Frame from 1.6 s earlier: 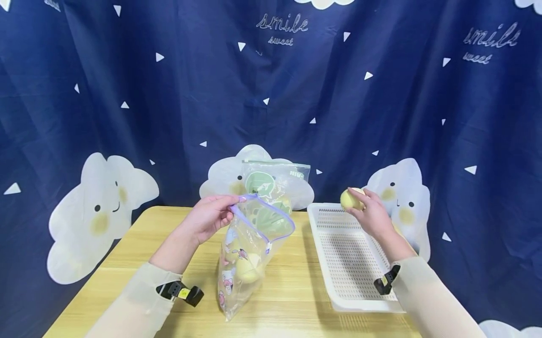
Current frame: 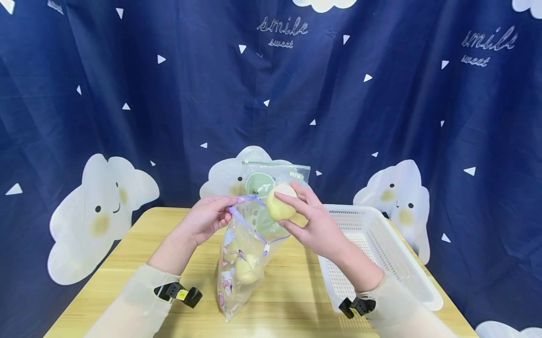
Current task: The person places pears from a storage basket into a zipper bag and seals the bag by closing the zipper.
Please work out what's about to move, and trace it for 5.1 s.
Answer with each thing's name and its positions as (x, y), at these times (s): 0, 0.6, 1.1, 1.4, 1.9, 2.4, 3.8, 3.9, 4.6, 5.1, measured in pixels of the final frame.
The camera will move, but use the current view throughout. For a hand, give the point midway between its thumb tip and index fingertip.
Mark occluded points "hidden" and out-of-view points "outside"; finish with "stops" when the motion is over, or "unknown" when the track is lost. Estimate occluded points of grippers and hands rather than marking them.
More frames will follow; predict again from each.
yellow pear: (281, 202) (259, 222) (252, 249) (253, 253) (254, 255) hidden hidden hidden hidden hidden
clear cartoon-print bag with purple zipper: (246, 253) (244, 253) (246, 253) (247, 253) (248, 253) (257, 252) (274, 248) (271, 250) (267, 256) (268, 256)
left hand: (237, 203) (233, 202) (232, 203) (233, 204) (235, 204) (235, 202) (227, 213) (222, 217) (227, 231) (234, 229)
right hand: (277, 211) (261, 222) (284, 223) (284, 235) (264, 258) (293, 223) (319, 220) (320, 223) (307, 231) (298, 231)

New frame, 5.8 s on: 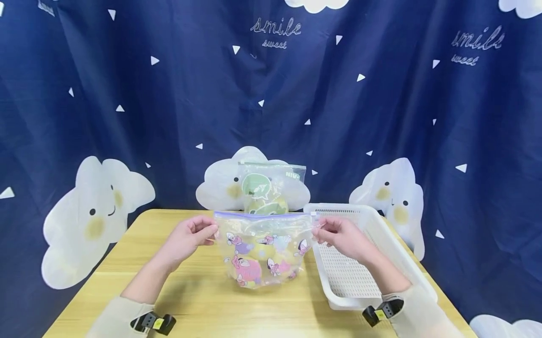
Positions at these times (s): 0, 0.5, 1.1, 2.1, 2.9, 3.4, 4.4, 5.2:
left hand: (216, 230) (215, 223) (214, 220) (310, 220) (304, 221) (299, 221) (294, 220) (268, 218)
right hand: (313, 235) (314, 231) (315, 233) (310, 228) (307, 224) (306, 223) (311, 220) (316, 222)

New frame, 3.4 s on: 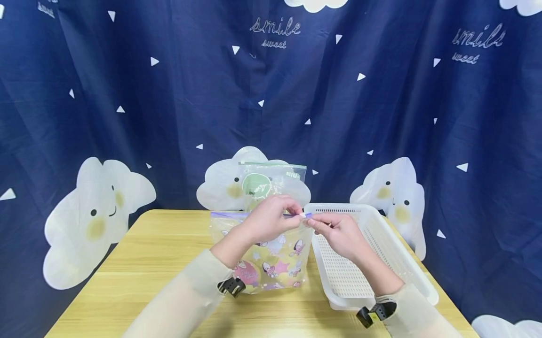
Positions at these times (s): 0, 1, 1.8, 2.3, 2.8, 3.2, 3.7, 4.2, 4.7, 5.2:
clear cartoon-print bag with purple zipper: (268, 253) (268, 253) (267, 253) (269, 253) (269, 254) (268, 254) (267, 253) (269, 255) (266, 251) (267, 230)
left hand: (299, 220) (294, 220) (268, 218) (243, 217) (225, 218) (214, 219) (216, 232) (221, 229) (223, 229) (228, 209)
right hand: (306, 223) (311, 220) (316, 222) (320, 223) (322, 223) (321, 224) (316, 223) (316, 232) (307, 234) (303, 214)

